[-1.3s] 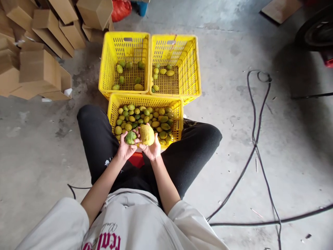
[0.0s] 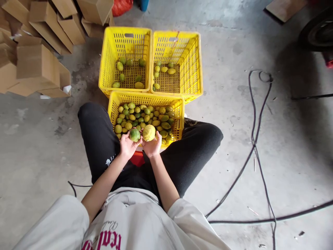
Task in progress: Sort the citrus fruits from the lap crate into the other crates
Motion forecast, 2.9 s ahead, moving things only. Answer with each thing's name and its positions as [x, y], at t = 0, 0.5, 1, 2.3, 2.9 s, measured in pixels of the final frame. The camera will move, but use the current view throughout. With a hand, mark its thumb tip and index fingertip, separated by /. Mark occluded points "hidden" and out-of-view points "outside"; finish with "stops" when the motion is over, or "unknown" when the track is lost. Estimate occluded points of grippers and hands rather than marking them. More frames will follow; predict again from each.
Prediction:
left hand: [130, 132]/[135, 127] [134, 129]/[139, 130] [132, 129]/[134, 131] [130, 129]/[136, 129] [128, 131]/[131, 133]
right hand: [156, 130]/[146, 126] [153, 129]/[144, 126] [152, 129]/[146, 125] [153, 130]/[146, 127] [149, 133]/[148, 132]

